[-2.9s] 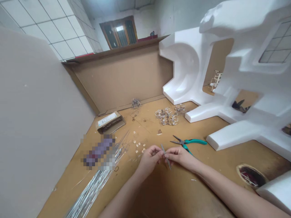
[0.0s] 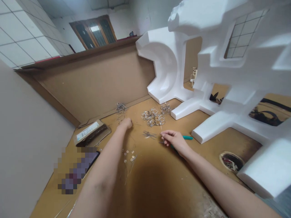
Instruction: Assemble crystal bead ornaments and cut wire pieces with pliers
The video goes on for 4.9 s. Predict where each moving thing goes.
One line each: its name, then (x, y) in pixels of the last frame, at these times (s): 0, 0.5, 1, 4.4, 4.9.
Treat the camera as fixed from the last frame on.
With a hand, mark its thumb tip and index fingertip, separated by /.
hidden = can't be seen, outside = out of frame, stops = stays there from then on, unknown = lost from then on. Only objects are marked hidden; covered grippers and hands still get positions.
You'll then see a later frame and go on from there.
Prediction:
long thin silver wire: hidden hidden (111, 96) (148, 115) (149, 114)
left hand: (133, 123)/(132, 121) (135, 124)/(135, 122) (120, 106)/(121, 105) unknown
right hand: (161, 134)/(161, 136) (160, 134)/(159, 136) (158, 138)/(157, 139) (155, 145)/(156, 147) (156, 144)/(157, 145)

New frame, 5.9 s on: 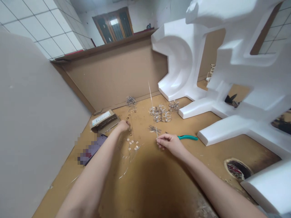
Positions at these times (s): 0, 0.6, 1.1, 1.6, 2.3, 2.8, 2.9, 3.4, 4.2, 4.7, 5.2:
teal-handled pliers: (180, 137) (180, 137) (180, 137) (180, 137) (180, 137) (180, 137) (180, 137) (180, 137) (175, 142) (179, 145) (168, 155)
long thin silver wire: (154, 113) (152, 114) (153, 116) (155, 125) (159, 121) (161, 124) (159, 128) (152, 129) (150, 131) (147, 131) (154, 139)
left hand: (132, 127)/(130, 125) (138, 130)/(137, 128) (133, 131)/(132, 131) (154, 145)/(155, 144) (156, 146)/(157, 145) (151, 141)/(154, 140) (150, 141)/(154, 138) (155, 142)/(156, 141) (153, 148)/(153, 147) (150, 150)/(151, 148) (153, 156)/(155, 153)
right hand: (157, 140)/(157, 141) (156, 141)/(157, 142) (155, 142)/(157, 143) (155, 143)/(157, 143) (156, 146)/(158, 145) (158, 141)/(159, 143) (157, 142)/(158, 144) (156, 149)/(157, 150) (175, 150)/(177, 136) (186, 151)/(184, 143) (175, 168)/(169, 159)

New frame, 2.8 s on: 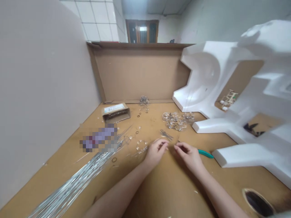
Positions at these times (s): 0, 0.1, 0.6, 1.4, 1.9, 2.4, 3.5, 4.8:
teal-handled pliers: (201, 152) (201, 152) (201, 152) (191, 154) (194, 157) (189, 165) (188, 161) (190, 164)
long thin silver wire: (181, 130) (178, 133) (170, 133) (169, 134) (167, 133) (175, 143) (175, 158) (178, 153)
left hand: (167, 145)/(170, 144) (168, 144)/(170, 143) (172, 147)/(172, 146) (170, 152)/(168, 151) (167, 154)/(166, 152) (172, 160)/(172, 158) (176, 162)/(177, 160) (177, 164)/(178, 162)
right hand: (175, 147)/(175, 149) (174, 148)/(173, 150) (169, 154)/(170, 156) (190, 162)/(192, 148) (201, 165)/(199, 157) (195, 180)/(187, 169) (193, 176)/(186, 165) (197, 179)/(187, 169)

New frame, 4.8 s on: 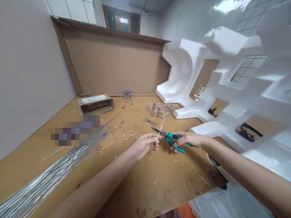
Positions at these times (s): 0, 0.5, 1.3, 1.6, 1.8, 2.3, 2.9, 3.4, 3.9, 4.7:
teal-handled pliers: (169, 137) (170, 137) (168, 138) (169, 138) (169, 139) (168, 139) (167, 142) (168, 143) (167, 142) (178, 143)
long thin silver wire: (160, 130) (162, 127) (158, 140) (158, 141) (158, 141) (158, 141) (160, 140) (161, 139) (160, 143) (175, 126)
left hand: (159, 139)/(160, 138) (159, 140)/(160, 139) (161, 141)/(161, 140) (161, 141)/(162, 140) (161, 142)/(162, 140) (161, 142)/(162, 141) (162, 145)/(161, 145) (163, 146)/(161, 147) (163, 148)/(161, 148) (152, 120)/(147, 116)
right hand: (175, 147)/(167, 142) (175, 146)/(167, 143) (173, 149)/(169, 147) (172, 149)/(168, 147) (173, 150)/(168, 147) (173, 149)/(168, 147) (166, 149)/(168, 150) (167, 149)/(171, 151) (168, 145)/(170, 147) (179, 148)/(178, 149)

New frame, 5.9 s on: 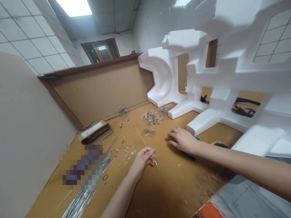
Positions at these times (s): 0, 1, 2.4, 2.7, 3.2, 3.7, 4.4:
teal-handled pliers: (184, 147) (181, 139) (181, 139) (181, 139) (181, 139) (181, 139) (180, 143)
long thin silver wire: (147, 146) (165, 157) (155, 142) (155, 137) (151, 146) (153, 151) (142, 153)
thin silver wire piece: hidden (168, 159) (168, 165) stops
left hand: (154, 150)/(154, 152) (153, 150)/(153, 151) (145, 151)/(148, 150) (142, 148)/(142, 145) (149, 148)/(150, 147) (147, 148)/(147, 149) (148, 148)/(147, 151)
right hand: (169, 142)/(170, 140) (157, 148)/(157, 150) (155, 139)/(153, 142) (157, 135)/(154, 136) (153, 144)/(149, 145) (156, 148)/(158, 152) (186, 144)/(182, 141)

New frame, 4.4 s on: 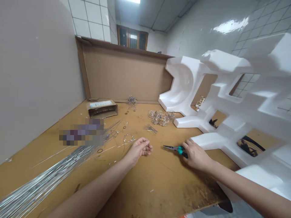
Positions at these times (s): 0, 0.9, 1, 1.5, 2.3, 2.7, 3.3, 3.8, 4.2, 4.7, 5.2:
teal-handled pliers: (180, 150) (177, 146) (177, 144) (178, 144) (179, 147) (183, 157) stops
long thin silver wire: (143, 143) (145, 146) (148, 145) (151, 143) (150, 145) (147, 138) (163, 144) (161, 143) (154, 142) (151, 143) (153, 140)
left hand: (150, 141)/(148, 143) (146, 138)/(144, 140) (148, 139)/(146, 141) (150, 139)/(148, 142) (152, 141)/(150, 143) (159, 148)/(156, 150) (160, 150)/(160, 154) (158, 145)/(156, 148) (150, 142)/(149, 144) stops
right hand: (185, 154)/(182, 149) (180, 145)/(177, 142) (180, 145)/(178, 142) (181, 144)/(179, 141) (181, 151)/(180, 146) (169, 149)/(167, 149) (172, 148)/(170, 152) (166, 148)/(169, 152) (161, 148)/(162, 151) (155, 143)/(157, 153) (158, 144)/(157, 149)

